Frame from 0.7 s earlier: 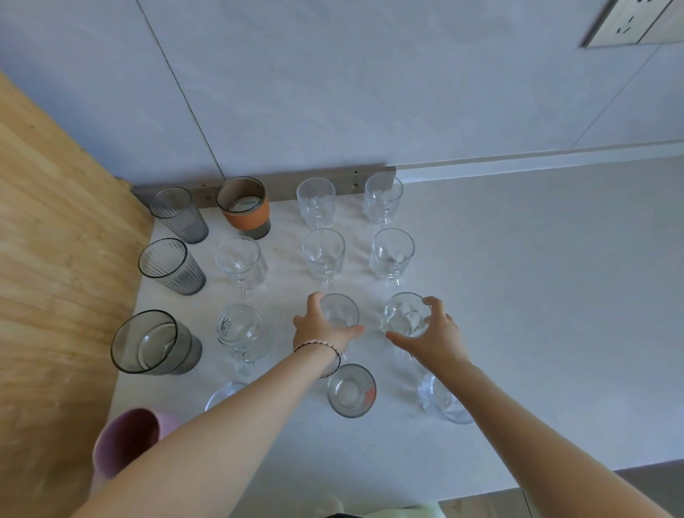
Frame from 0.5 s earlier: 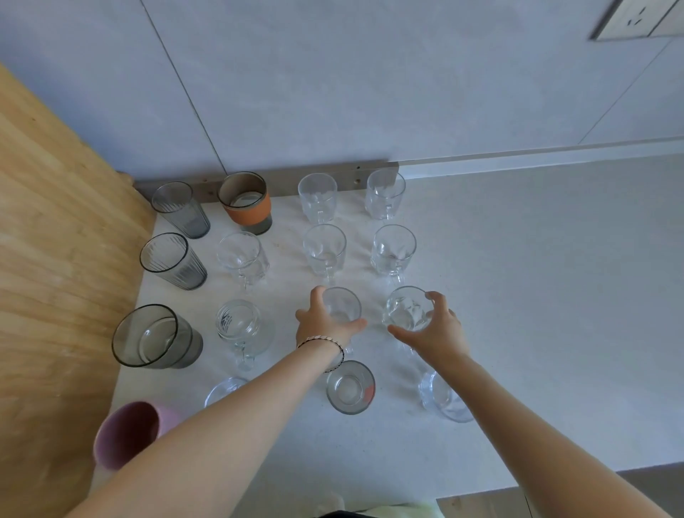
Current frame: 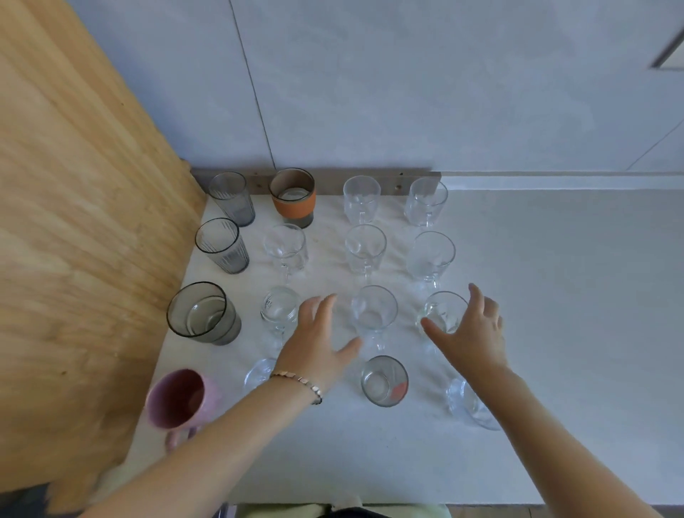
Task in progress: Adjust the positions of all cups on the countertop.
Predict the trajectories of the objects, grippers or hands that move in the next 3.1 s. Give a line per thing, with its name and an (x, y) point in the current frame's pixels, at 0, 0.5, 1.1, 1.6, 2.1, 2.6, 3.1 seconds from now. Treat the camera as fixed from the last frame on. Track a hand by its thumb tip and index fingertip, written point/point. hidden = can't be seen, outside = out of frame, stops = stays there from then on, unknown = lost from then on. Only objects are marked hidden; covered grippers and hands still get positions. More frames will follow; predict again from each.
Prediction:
clear glass cup with handle: (260, 376) (269, 383) (267, 405) stops
small glass with red print: (384, 380) (384, 380) (384, 380) (384, 380) (387, 375) (385, 392) (380, 408)
clear rounded glass mug: (473, 404) (473, 404) (473, 404) (473, 404) (479, 400) (477, 423) (456, 404)
left hand: (361, 335)/(334, 292) (194, 428)/(176, 364) (209, 422)/(196, 380) (220, 438)/(203, 375) (411, 403)/(380, 343) (404, 422)/(391, 357) (389, 438)/(388, 379)
right hand: (422, 322)/(469, 286) (243, 416)/(282, 353) (252, 435)/(279, 372) (262, 421)/(301, 371) (461, 420)/(497, 359) (465, 451)/(489, 396) (438, 429)/(470, 379)

